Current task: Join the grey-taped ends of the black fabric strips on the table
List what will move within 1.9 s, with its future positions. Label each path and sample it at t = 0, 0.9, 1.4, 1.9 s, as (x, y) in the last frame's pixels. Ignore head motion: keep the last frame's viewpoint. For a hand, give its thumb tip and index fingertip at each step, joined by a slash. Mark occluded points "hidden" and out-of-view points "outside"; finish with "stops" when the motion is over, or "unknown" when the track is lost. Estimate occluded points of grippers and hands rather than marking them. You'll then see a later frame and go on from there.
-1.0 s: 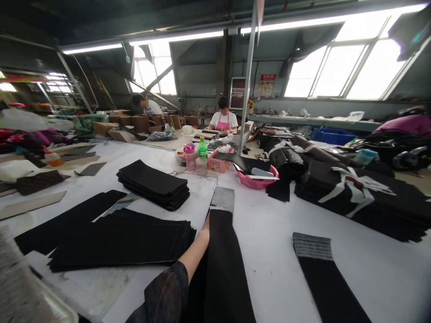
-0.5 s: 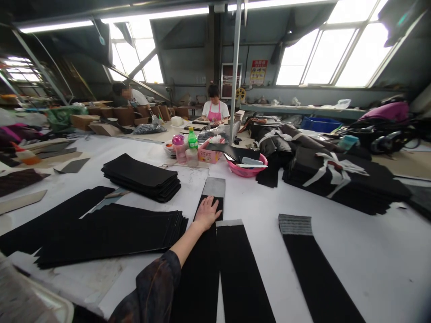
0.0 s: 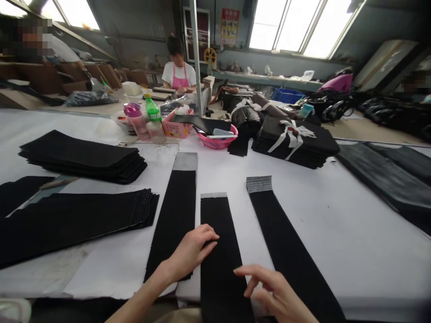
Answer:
left hand: (215, 243)/(221, 239) (230, 255)/(230, 261) (231, 256)/(230, 267) (231, 273)/(240, 267)
right hand: (256, 282)/(240, 269) (245, 257)/(235, 246) (258, 244)/(243, 234) (264, 201)/(259, 195)

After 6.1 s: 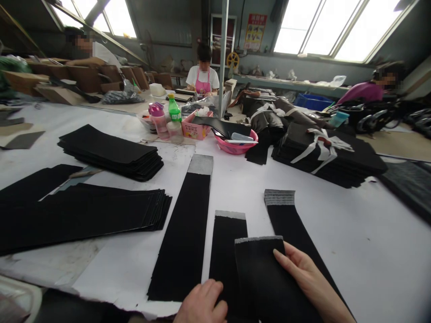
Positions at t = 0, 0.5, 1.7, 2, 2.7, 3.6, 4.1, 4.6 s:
black fabric strip with narrow grey edge: (269, 289) (254, 279) (233, 257) (233, 255) (233, 255) (233, 257) stops
left hand: (222, 316)/(222, 312) (232, 248)/(242, 246) (219, 222)/(216, 233) stops
right hand: (278, 250)/(264, 242) (264, 232)/(254, 227) (245, 216)/(249, 226) stops

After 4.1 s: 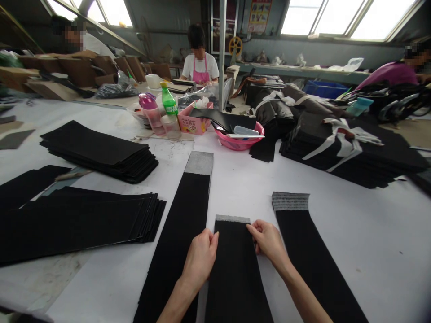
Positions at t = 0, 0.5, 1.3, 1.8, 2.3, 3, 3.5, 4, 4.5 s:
black fabric strip with narrow grey edge: (236, 278) (236, 280) (236, 282) (236, 281) (236, 278) (238, 285) (237, 288) stops
left hand: (218, 232)/(213, 246) (217, 232)/(213, 246) (218, 236)/(217, 239) (217, 224)/(214, 233) (217, 225)/(215, 233) (216, 225)/(214, 230) (214, 226)/(216, 223) (222, 223)/(221, 224) (225, 222)/(228, 221)
right hand: (249, 225)/(253, 235) (249, 225)/(253, 235) (249, 225)/(253, 236) (250, 225)/(254, 236) (249, 226)/(252, 236) (258, 222)/(261, 226) (237, 220)/(237, 218) (236, 220)/(237, 218) (239, 222)/(233, 221)

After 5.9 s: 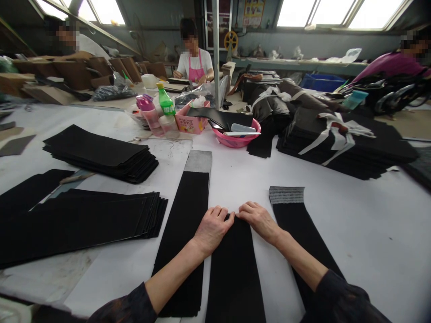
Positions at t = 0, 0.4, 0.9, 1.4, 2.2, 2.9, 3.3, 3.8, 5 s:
black fabric strip with narrow grey edge: (234, 272) (236, 270) (234, 273) (232, 274) (236, 273) (239, 280) (239, 281) (238, 293) (64, 222)
left hand: (226, 220)/(234, 213) (226, 221)/(236, 213) (226, 221)/(238, 213) (220, 218)/(224, 217) (216, 220)/(223, 214) (223, 223)/(230, 214) (214, 224)/(221, 216) (220, 224)/(219, 215) outside/(21, 196)
right hand: (240, 216)/(237, 217) (246, 217)/(240, 217) (254, 216)/(249, 217) (237, 220)/(227, 213) (238, 218)/(226, 214) (245, 220)/(235, 215) (252, 221)/(251, 221) (241, 220)/(245, 221) (156, 204)/(168, 218)

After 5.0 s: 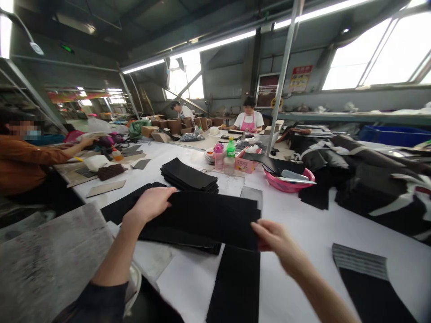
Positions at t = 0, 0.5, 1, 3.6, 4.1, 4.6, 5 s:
black fabric strip with narrow grey edge: (202, 218) (166, 226) (181, 227) stops
black fabric strip with grey-taped end: (237, 278) (237, 278) (237, 278) (237, 278) (267, 290) (294, 300) outside
left hand: (171, 201)/(176, 198) (207, 240)/(208, 232) (213, 268)/(217, 267) unknown
right hand: (252, 222)/(254, 237) (234, 286)/(232, 285) unknown

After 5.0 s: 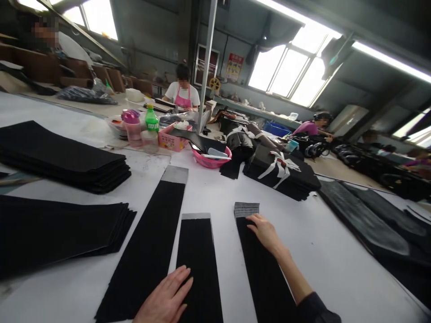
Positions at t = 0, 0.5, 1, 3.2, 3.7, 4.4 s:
black fabric strip with narrow grey edge: (264, 274) (264, 274) (263, 258) (256, 275) (254, 287) (250, 305)
left hand: (177, 299)/(196, 281) (212, 258)/(222, 248) (243, 235)/(242, 214) unknown
right hand: (252, 224)/(247, 220) (246, 222)/(244, 219) (253, 225)/(251, 226) (273, 251)/(273, 250) (265, 250)/(265, 249) (270, 259)/(270, 262)

